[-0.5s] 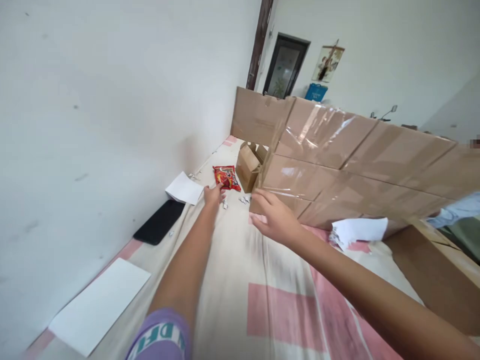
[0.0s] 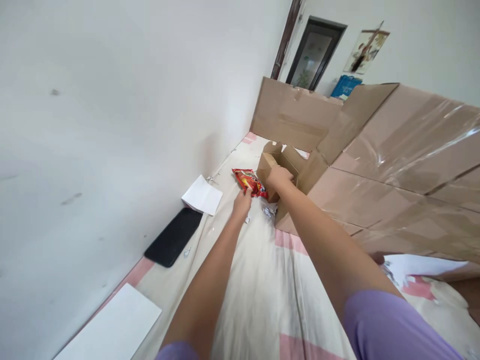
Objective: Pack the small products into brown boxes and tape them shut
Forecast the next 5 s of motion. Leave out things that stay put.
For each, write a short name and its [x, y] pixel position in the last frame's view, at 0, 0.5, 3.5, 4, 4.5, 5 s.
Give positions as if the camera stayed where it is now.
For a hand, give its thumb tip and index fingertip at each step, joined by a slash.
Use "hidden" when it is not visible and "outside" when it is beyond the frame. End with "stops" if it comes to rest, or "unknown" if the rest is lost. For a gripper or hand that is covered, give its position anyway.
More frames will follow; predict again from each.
red snack packet: [249, 182] [234, 169] outside stops
small open brown cardboard box: [281, 168] [252, 138] hidden outside outside outside
left hand: [251, 189]/[249, 191] [241, 176]/[240, 175] unknown
right hand: [266, 179]/[276, 168] [253, 168]/[250, 149] unknown

